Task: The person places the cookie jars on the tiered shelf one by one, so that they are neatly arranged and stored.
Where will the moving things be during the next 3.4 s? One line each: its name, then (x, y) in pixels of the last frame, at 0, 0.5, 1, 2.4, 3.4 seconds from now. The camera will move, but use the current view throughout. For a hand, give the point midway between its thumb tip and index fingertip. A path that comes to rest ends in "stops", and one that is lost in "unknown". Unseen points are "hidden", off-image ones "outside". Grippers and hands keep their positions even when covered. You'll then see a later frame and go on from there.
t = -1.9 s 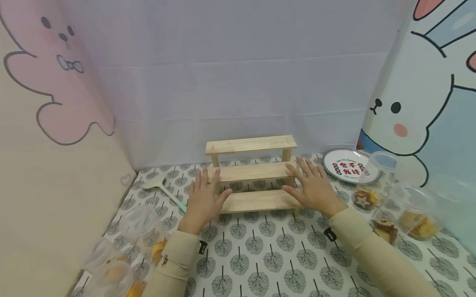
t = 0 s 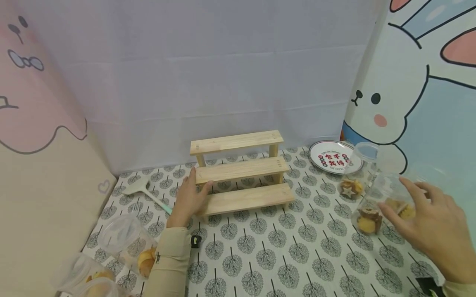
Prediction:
clear jar with brown and yellow cookies: (379, 204) (377, 205) (376, 206) (321, 167) (243, 115)
right hand: (390, 191) (387, 187) (387, 187) (336, 142) (245, 92)

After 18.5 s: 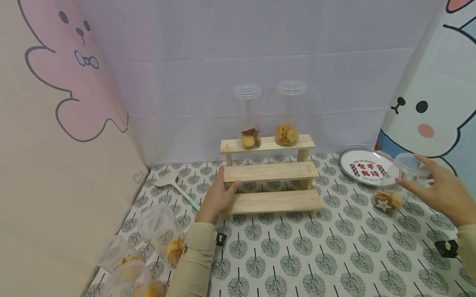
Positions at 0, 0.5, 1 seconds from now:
clear jar with star cookie: (398, 183) (387, 169) hidden
right hand: (407, 167) (394, 151) unknown

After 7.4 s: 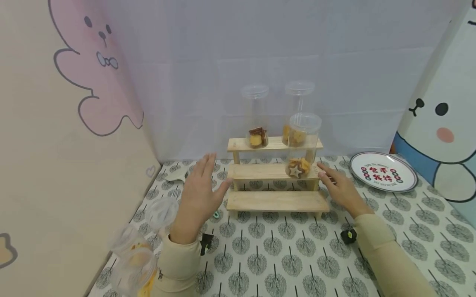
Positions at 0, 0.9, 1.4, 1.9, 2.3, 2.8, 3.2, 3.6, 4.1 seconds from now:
clear jar with orange pastries: (166, 219) (166, 219) (176, 229) (176, 230) (176, 229) (178, 226) (186, 213) (203, 184) (216, 163)
left hand: (221, 167) (185, 194) (179, 203) (177, 204) (177, 204) (180, 200) (189, 185) (208, 161) (223, 143)

